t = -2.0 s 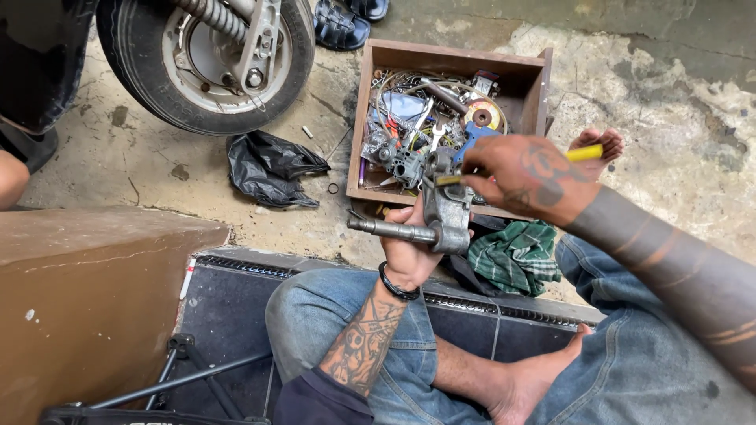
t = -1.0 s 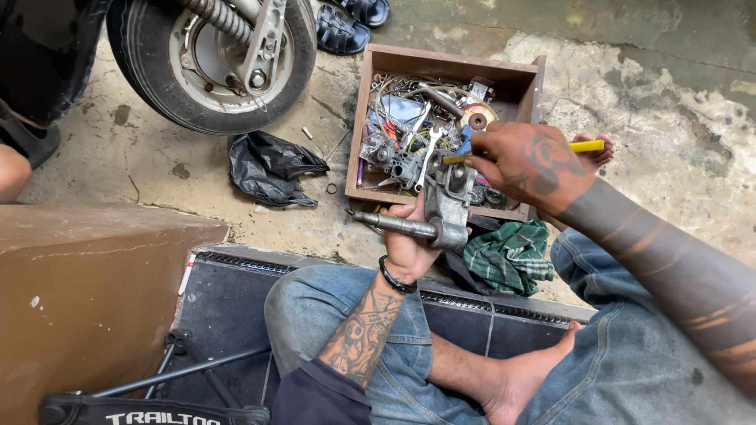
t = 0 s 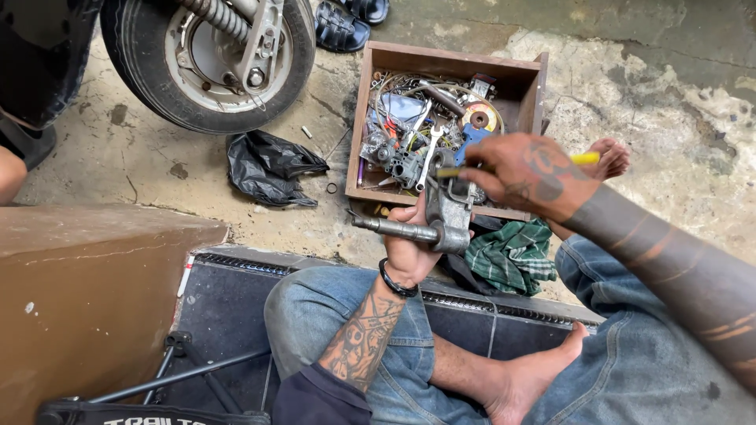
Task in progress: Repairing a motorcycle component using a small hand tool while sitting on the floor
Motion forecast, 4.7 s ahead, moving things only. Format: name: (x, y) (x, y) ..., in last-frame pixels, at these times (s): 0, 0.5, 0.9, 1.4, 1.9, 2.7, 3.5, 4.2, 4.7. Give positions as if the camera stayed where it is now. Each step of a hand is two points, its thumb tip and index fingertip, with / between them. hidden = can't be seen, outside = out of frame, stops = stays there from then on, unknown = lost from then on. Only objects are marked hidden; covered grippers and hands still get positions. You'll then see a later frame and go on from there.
right hand: (461, 171)/(463, 171) (461, 180)/(466, 175) (462, 167)/(474, 171) (462, 167)/(470, 168) (459, 170)/(465, 162) (457, 167)/(471, 177) (459, 175)/(469, 171) (448, 176)/(460, 185) (449, 182)/(462, 188)

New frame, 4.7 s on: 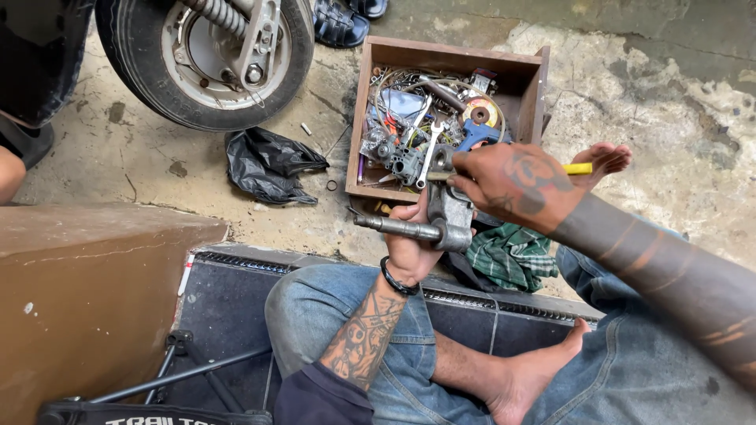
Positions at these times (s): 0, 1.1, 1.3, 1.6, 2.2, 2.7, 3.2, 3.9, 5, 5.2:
grey metal suspension arm with axle: (448, 216) (448, 216) (449, 216) (447, 216) (447, 215) (447, 214) (458, 209) (480, 372) outside outside
yellow-handled wire brush: (510, 172) (512, 169) (513, 167) (508, 174) (511, 166) (511, 167) (535, 168) (588, 318) (547, 385) (563, 393)
left hand: (418, 212)/(445, 173) (419, 213)/(445, 172) (419, 211)/(445, 172) (419, 213)/(444, 175) (419, 213)/(445, 174) (418, 213)/(444, 173) (428, 207)/(460, 175) (440, 346)/(482, 330) outside/(448, 397) outside
right hand: (449, 177)/(462, 184) (450, 169)/(462, 180) (451, 169)/(464, 176) (448, 175)/(458, 187) (448, 170)/(462, 180) (453, 177)/(464, 181) (470, 176)/(485, 182) (508, 324)/(527, 313) (473, 402)/(473, 371) (488, 401)/(502, 384)

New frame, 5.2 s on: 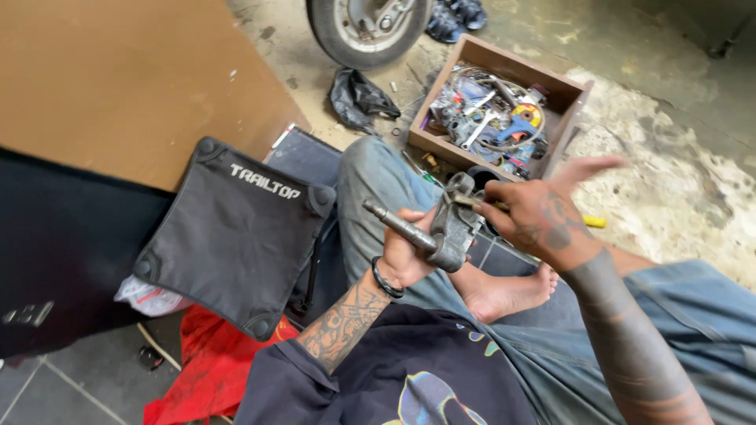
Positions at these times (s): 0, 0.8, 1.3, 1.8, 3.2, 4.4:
grey metal suspension arm with axle: (450, 229) (496, 214) (502, 182) (484, 176) (488, 160) (494, 162)
yellow-handled wire brush: (529, 211) (597, 203) (626, 152) (566, 173) (554, 157) (554, 165)
left hand: (422, 210)/(457, 205) (472, 200)/(505, 185) (490, 166)/(512, 160) (459, 167)/(486, 159) (467, 146)/(487, 149) (474, 153)/(495, 149)
right hand: (481, 205)/(492, 210) (552, 191)/(555, 192) (588, 137)/(593, 138) (542, 160)/(541, 161) (530, 149)/(531, 149) (534, 156)/(535, 158)

